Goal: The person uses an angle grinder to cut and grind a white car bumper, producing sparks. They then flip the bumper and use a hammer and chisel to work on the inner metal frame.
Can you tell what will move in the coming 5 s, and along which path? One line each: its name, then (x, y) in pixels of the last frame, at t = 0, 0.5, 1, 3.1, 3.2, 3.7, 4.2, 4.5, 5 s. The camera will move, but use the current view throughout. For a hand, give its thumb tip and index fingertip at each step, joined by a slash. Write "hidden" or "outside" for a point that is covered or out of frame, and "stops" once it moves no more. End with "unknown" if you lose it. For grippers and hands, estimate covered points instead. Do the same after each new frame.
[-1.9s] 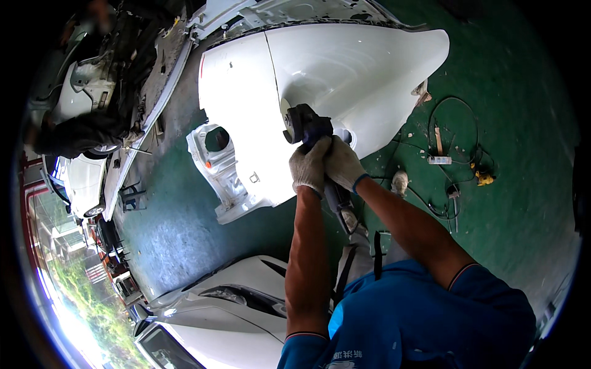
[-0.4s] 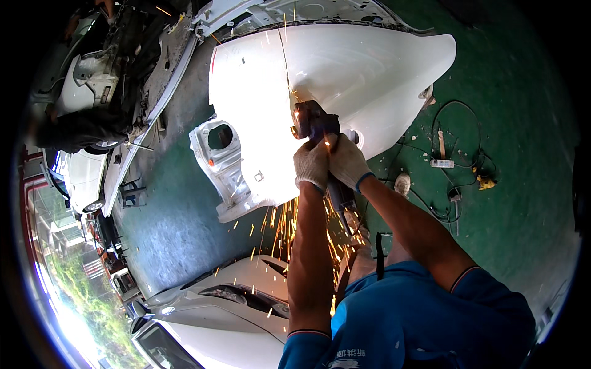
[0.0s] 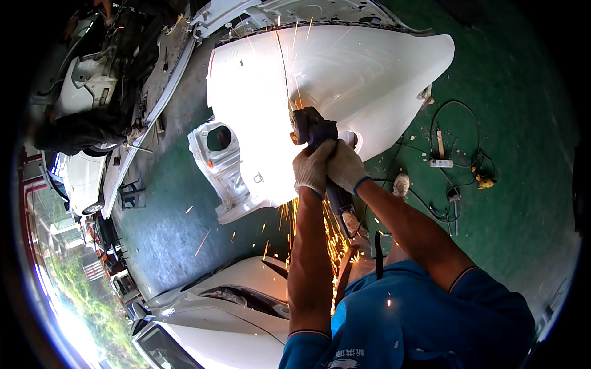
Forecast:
blue and black angle grinder: (319, 137) (321, 144) (321, 153) (321, 146) (321, 147) (321, 152) (322, 156) (321, 159) (329, 190)
left hand: (329, 141)/(328, 144) (329, 149)/(328, 151) (328, 159)/(327, 161) (329, 153)/(329, 154) (329, 154)/(328, 155) (329, 159)/(327, 159) (329, 163)/(326, 163) (327, 166)/(326, 169) (337, 197)/(334, 195)
right hand: (324, 159)/(333, 153) (323, 166)/(332, 160) (321, 172)/(331, 165) (324, 166)/(332, 160) (323, 167)/(332, 162) (322, 172)/(333, 165) (321, 176)/(331, 170) (320, 179)/(331, 172) (331, 206)/(337, 198)

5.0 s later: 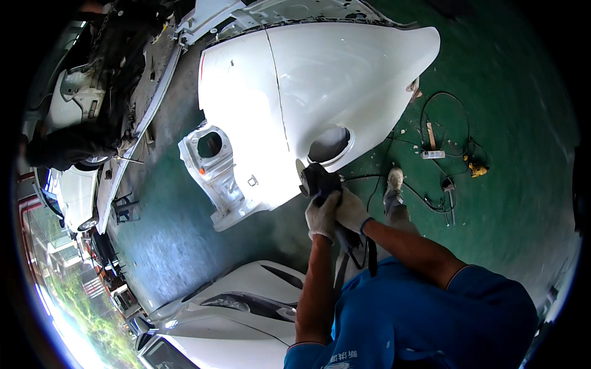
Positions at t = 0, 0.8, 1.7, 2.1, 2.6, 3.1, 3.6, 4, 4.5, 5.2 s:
blue and black angle grinder: (326, 186) (320, 172) (318, 167) (317, 168) (317, 171) (317, 177) (326, 206) (340, 223) (344, 213) (330, 216)
left hand: (334, 193)/(331, 191) (331, 178)/(327, 179) (327, 175)/(323, 176) (325, 177)/(322, 176) (324, 181)/(321, 180) (323, 185)/(321, 184) (335, 214)/(331, 212) (347, 228)/(346, 224) (352, 220)/(348, 215) (336, 226)/(333, 218)
right hand: (328, 202)/(334, 194) (321, 189)/(329, 181) (318, 187)/(325, 179) (318, 188)/(326, 181) (316, 195)/(325, 185) (316, 197)/(326, 188) (330, 221)/(335, 213) (344, 236)/(348, 228) (347, 225)/(352, 217) (329, 227)/(336, 218)

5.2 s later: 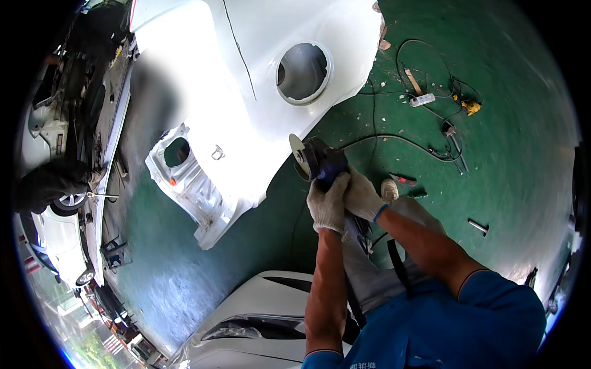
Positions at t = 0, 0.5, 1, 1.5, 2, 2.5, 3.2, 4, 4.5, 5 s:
blue and black angle grinder: (331, 169) (316, 155) (306, 126) (302, 125) (302, 123) (300, 121) (299, 129) (301, 144) (306, 146) (302, 143)
left hand: (343, 175)/(335, 170) (330, 158)/(322, 155) (317, 129)/(311, 134) (314, 127)/(308, 131) (313, 125)/(307, 130) (311, 123)/(308, 127) (309, 131)/(306, 134) (311, 146)/(309, 146) (316, 148)/(311, 150) (312, 145)/(307, 147)
right hand: (334, 189)/(339, 175) (318, 176)/(327, 162) (310, 151)/(315, 138) (304, 149)/(313, 138) (304, 147)/(313, 136) (300, 147)/(310, 136) (300, 154)/(312, 142) (307, 167)/(313, 156) stops

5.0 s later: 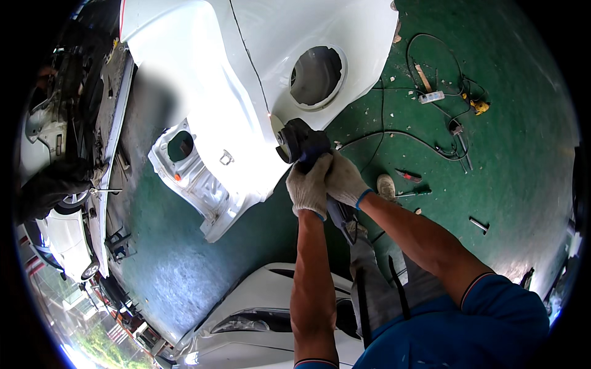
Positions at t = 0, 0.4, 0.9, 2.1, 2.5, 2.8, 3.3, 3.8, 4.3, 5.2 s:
blue and black angle grinder: (313, 150) (312, 150) (312, 142) (310, 157) (309, 161) (308, 165) (309, 169) (310, 182) (337, 207) (325, 173)
left hand: (325, 156)/(319, 156) (324, 156)/(318, 154) (323, 150)/(318, 148) (320, 163)/(316, 161) (318, 168)/(314, 165) (317, 172)/(313, 169) (318, 176)/(314, 171) (319, 188)/(315, 185) (345, 211)/(341, 207) (336, 181)/(324, 174)
right hand: (315, 174)/(324, 160) (316, 174)/(323, 160) (316, 166)/(325, 152) (311, 179)/(322, 165) (311, 183)/(322, 170) (313, 185)/(322, 173) (313, 188)/(322, 177) (315, 200)/(325, 189) (342, 222)/(350, 209) (328, 185)/(328, 169)

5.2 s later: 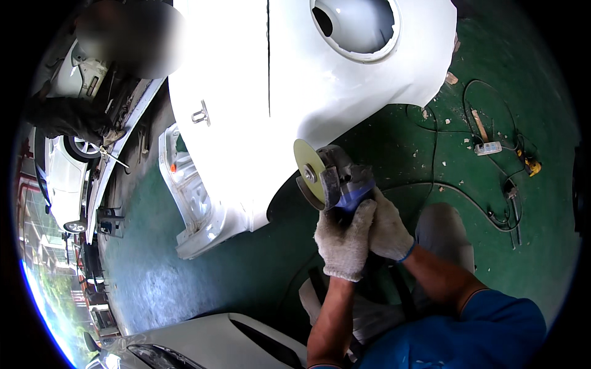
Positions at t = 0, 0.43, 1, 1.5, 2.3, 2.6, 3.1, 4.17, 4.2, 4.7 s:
blue and black angle grinder: (351, 189) (361, 181) (336, 176) (331, 165) (325, 159) (324, 154) (324, 154) (317, 164) (317, 165) (315, 174)
left hand: (367, 204)/(349, 191) (372, 205)/(357, 184) (349, 198)/(342, 177) (343, 189)/(338, 170) (334, 180)/(332, 170) (333, 177)/(328, 166) (333, 175)/(334, 163) (323, 184)/(324, 169) (322, 185)/(323, 170) (319, 193)/(321, 180)
right hand: (350, 213)/(357, 186) (352, 210)/(365, 181) (333, 202)/(350, 181) (327, 200)/(343, 177) (322, 194)/(333, 174) (319, 193)/(331, 171) (317, 192)/(328, 172) (306, 198)/(322, 176) (306, 199)/(322, 177) (307, 208)/(325, 190)

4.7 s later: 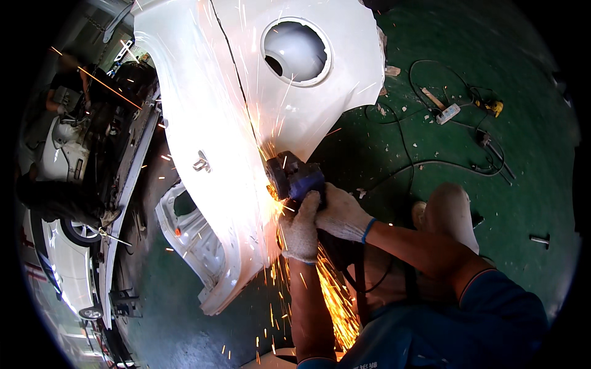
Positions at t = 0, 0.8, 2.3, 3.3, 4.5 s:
blue and black angle grinder: (305, 184) (306, 195) (310, 217) (311, 225) (312, 231)
left hand: (313, 195)/(311, 187) (313, 206)/(312, 197) (318, 225)/(318, 218) (319, 234)/(317, 225) (318, 238)/(319, 232)
right hand: (308, 211)/(318, 195) (311, 219)/(318, 205) (317, 235)/(325, 221) (317, 242)/(325, 228) (317, 248)/(324, 231)

